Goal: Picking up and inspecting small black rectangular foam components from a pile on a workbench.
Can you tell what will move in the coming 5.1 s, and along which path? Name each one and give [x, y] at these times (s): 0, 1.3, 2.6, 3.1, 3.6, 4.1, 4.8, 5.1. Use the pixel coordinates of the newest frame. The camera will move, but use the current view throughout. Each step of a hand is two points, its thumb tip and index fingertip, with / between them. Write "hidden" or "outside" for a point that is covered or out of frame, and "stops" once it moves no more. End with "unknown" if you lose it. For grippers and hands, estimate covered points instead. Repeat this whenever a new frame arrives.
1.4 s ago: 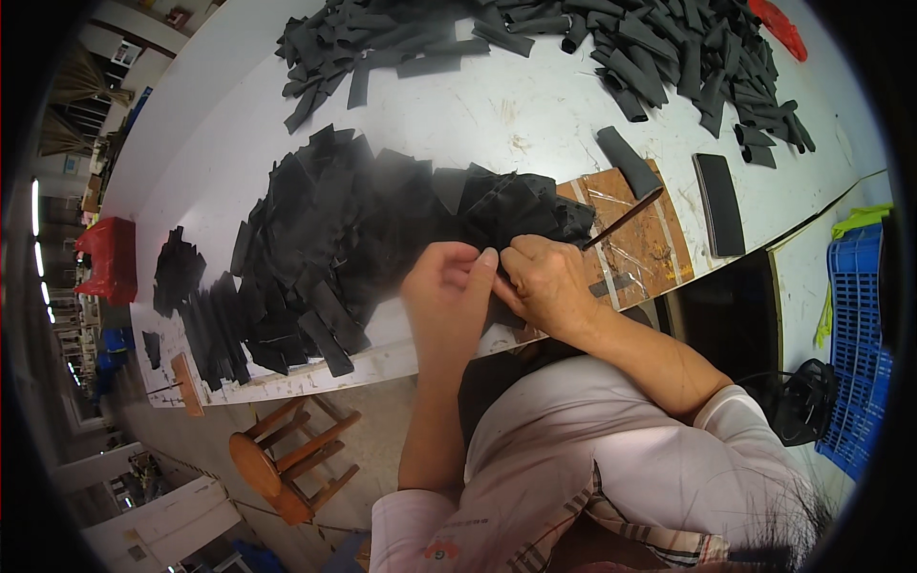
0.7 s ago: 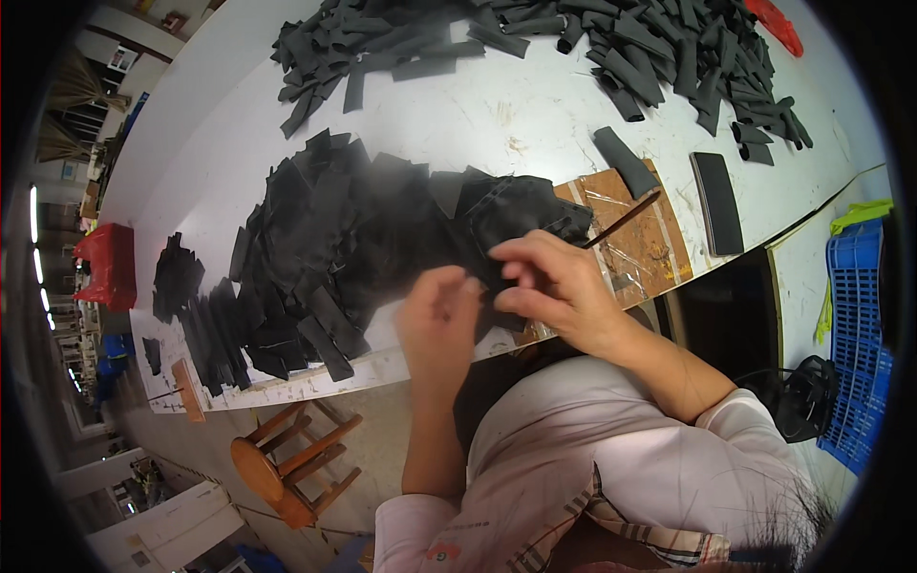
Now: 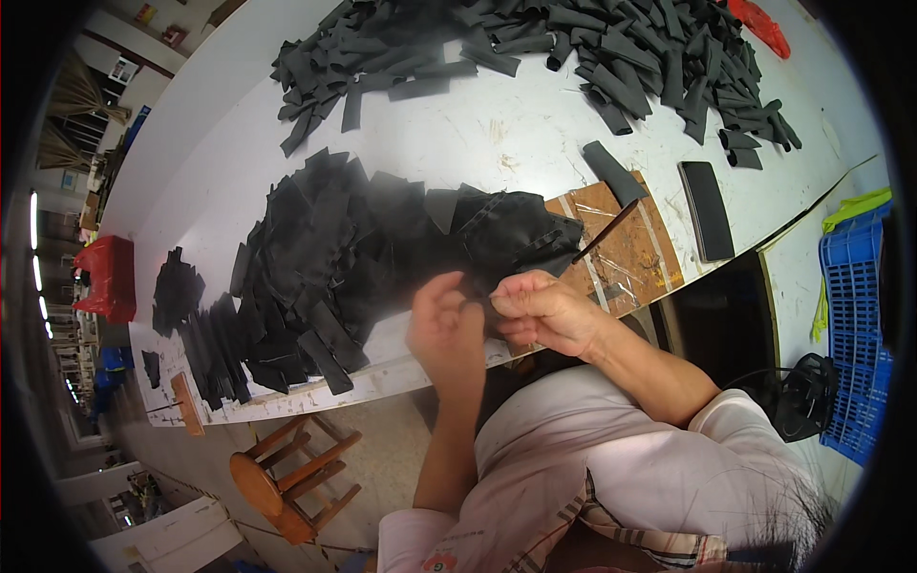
black fabric sleeve: [484, 307] [581, 211] [567, 243] [529, 217] [589, 231] [570, 235] hidden hidden
left hand: [472, 306]/[459, 279] [549, 192]/[588, 154] [539, 237]/[564, 195] [534, 232]/[535, 211] [621, 232]/[608, 199] [537, 203]/[547, 204] [514, 230]/[507, 223] [452, 297]/[453, 273]
right hand: [495, 306]/[504, 317] [619, 191]/[628, 219] [581, 227]/[590, 240] [589, 257]/[607, 234] [593, 252]/[599, 249] [587, 256]/[607, 253] [603, 285]/[602, 288] [522, 313]/[531, 246]

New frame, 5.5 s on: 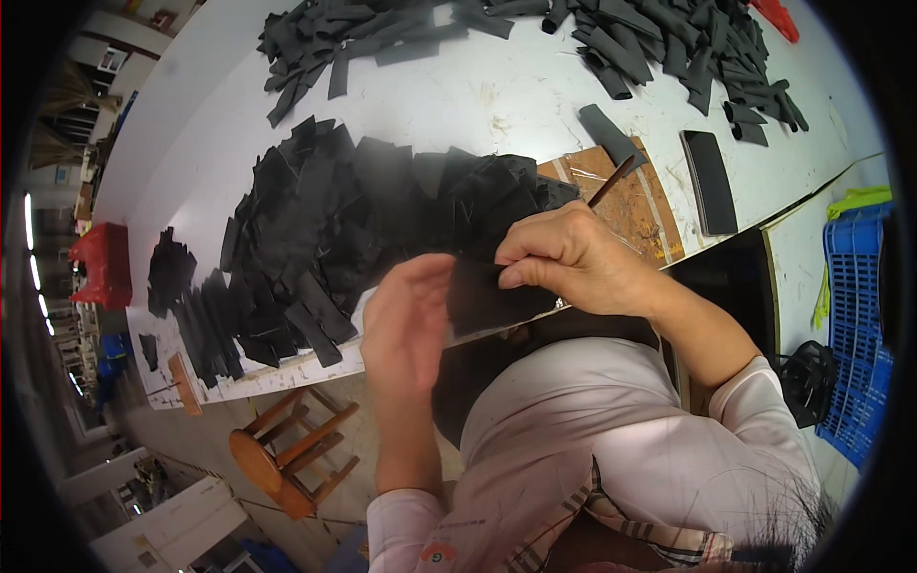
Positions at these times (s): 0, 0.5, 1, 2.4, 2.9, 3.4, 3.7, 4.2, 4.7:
black fabric sleeve: [490, 294] [510, 305] [498, 280] [581, 290] [590, 184] [605, 192] [553, 195] [599, 187] [573, 205]
left hand: [404, 289]/[436, 260] [467, 316]/[471, 293] [475, 298]/[472, 290] [570, 297]/[566, 254] [561, 165]/[608, 108] [601, 201]/[591, 157] [550, 194]/[543, 175] [613, 199]/[609, 174] [529, 188]/[540, 185]
right hand: [506, 283]/[510, 269] [510, 287]/[513, 277] [501, 304]/[506, 258] [601, 271]/[599, 273] [625, 147]/[638, 178] [602, 183]/[605, 190] [587, 228]/[610, 210] [584, 226]/[602, 223] [593, 228]/[613, 227]

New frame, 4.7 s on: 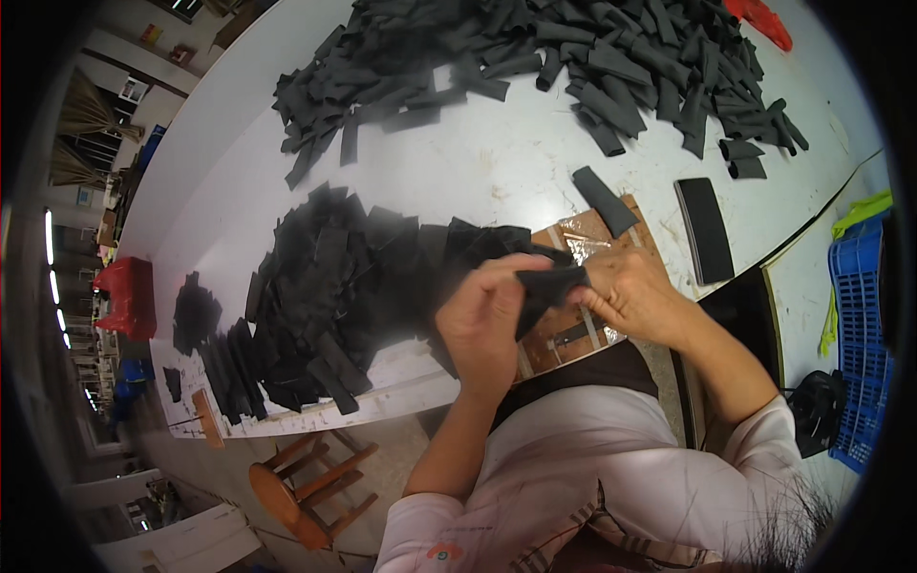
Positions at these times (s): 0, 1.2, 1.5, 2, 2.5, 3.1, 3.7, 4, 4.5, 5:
black fabric sleeve: hidden [459, 269] [461, 273] [461, 276] [460, 276] [460, 278] [450, 321] [447, 327] [441, 336] [508, 358]
left hand: [504, 275]/[516, 270] [417, 321]/[424, 296] [435, 320]/[439, 302] [431, 325]/[436, 307] [431, 324]/[439, 307] [435, 329]/[441, 309] [437, 327]/[433, 322] [434, 327]/[432, 323] [430, 336]/[418, 320] [506, 374]/[501, 340]
right hand: [569, 302]/[591, 296] [456, 250]/[446, 250] [459, 254]/[450, 255] [459, 258]/[450, 261] [459, 257]/[449, 259] [457, 261]/[450, 262] [459, 326]/[468, 301] [459, 328]/[457, 320] [453, 343]/[455, 350] [521, 358]/[527, 357]

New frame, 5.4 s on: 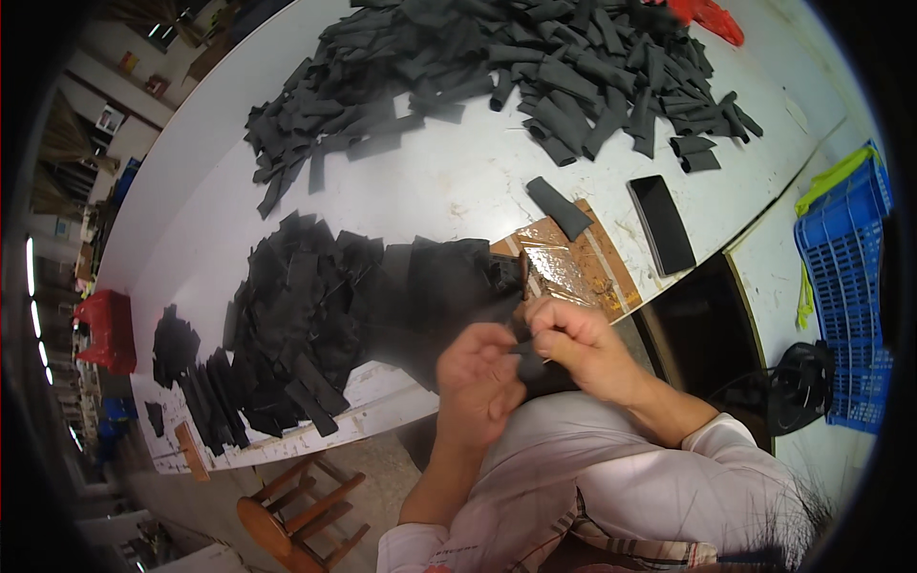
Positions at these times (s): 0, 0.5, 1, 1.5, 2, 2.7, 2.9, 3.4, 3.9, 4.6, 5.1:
black fabric sleeve: [536, 367] [516, 260] [506, 284] [498, 276] [483, 279] [542, 262] [525, 261] [523, 268] [496, 287] hidden hidden
left hand: [509, 356]/[502, 338] [482, 256]/[485, 223] [490, 288]/[485, 239] [468, 274]/[476, 243] [488, 282]/[485, 267] [547, 268]/[549, 265] [543, 267]/[538, 250] [537, 264]/[536, 256] [460, 281]/[471, 266] [376, 298]/[364, 303] [372, 294]/[371, 299]
right hand: [534, 344]/[538, 345] [524, 236]/[540, 259] [511, 250]/[526, 267] [504, 260]/[520, 276] [520, 278]/[537, 258] [526, 296]/[528, 282] [519, 295]/[530, 289] [517, 302]/[529, 291] [527, 301]/[543, 291] [498, 339]/[503, 341] [415, 311]/[429, 302]

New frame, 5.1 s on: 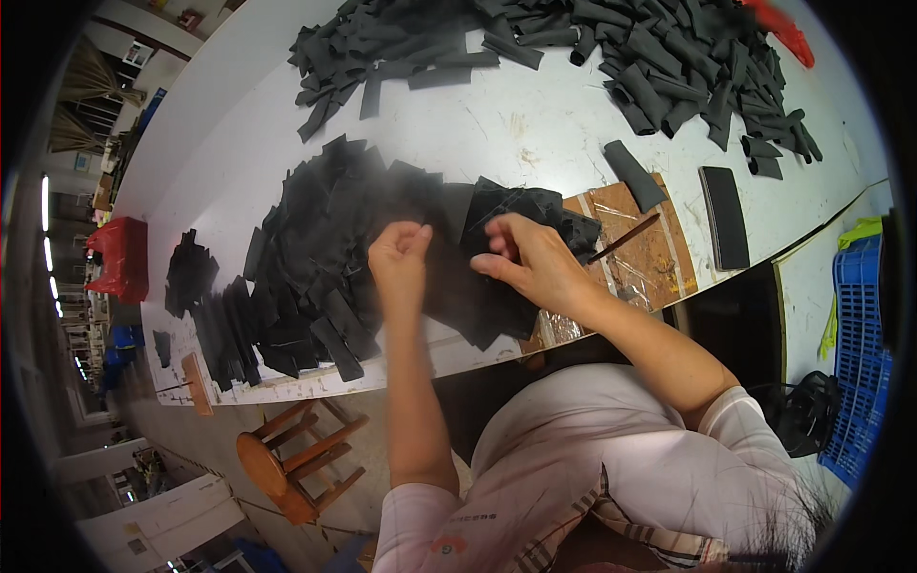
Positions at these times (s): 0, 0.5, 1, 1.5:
black fabric sleeve: [450, 261] [487, 241] [495, 244] [495, 246]
left hand: [427, 231]/[425, 235] [442, 285]/[457, 264] [452, 284]/[465, 276] [459, 285]/[467, 278]
right hand: [481, 255]/[495, 248] [496, 225]/[481, 223] [502, 230]/[487, 228] [500, 236]/[487, 232]

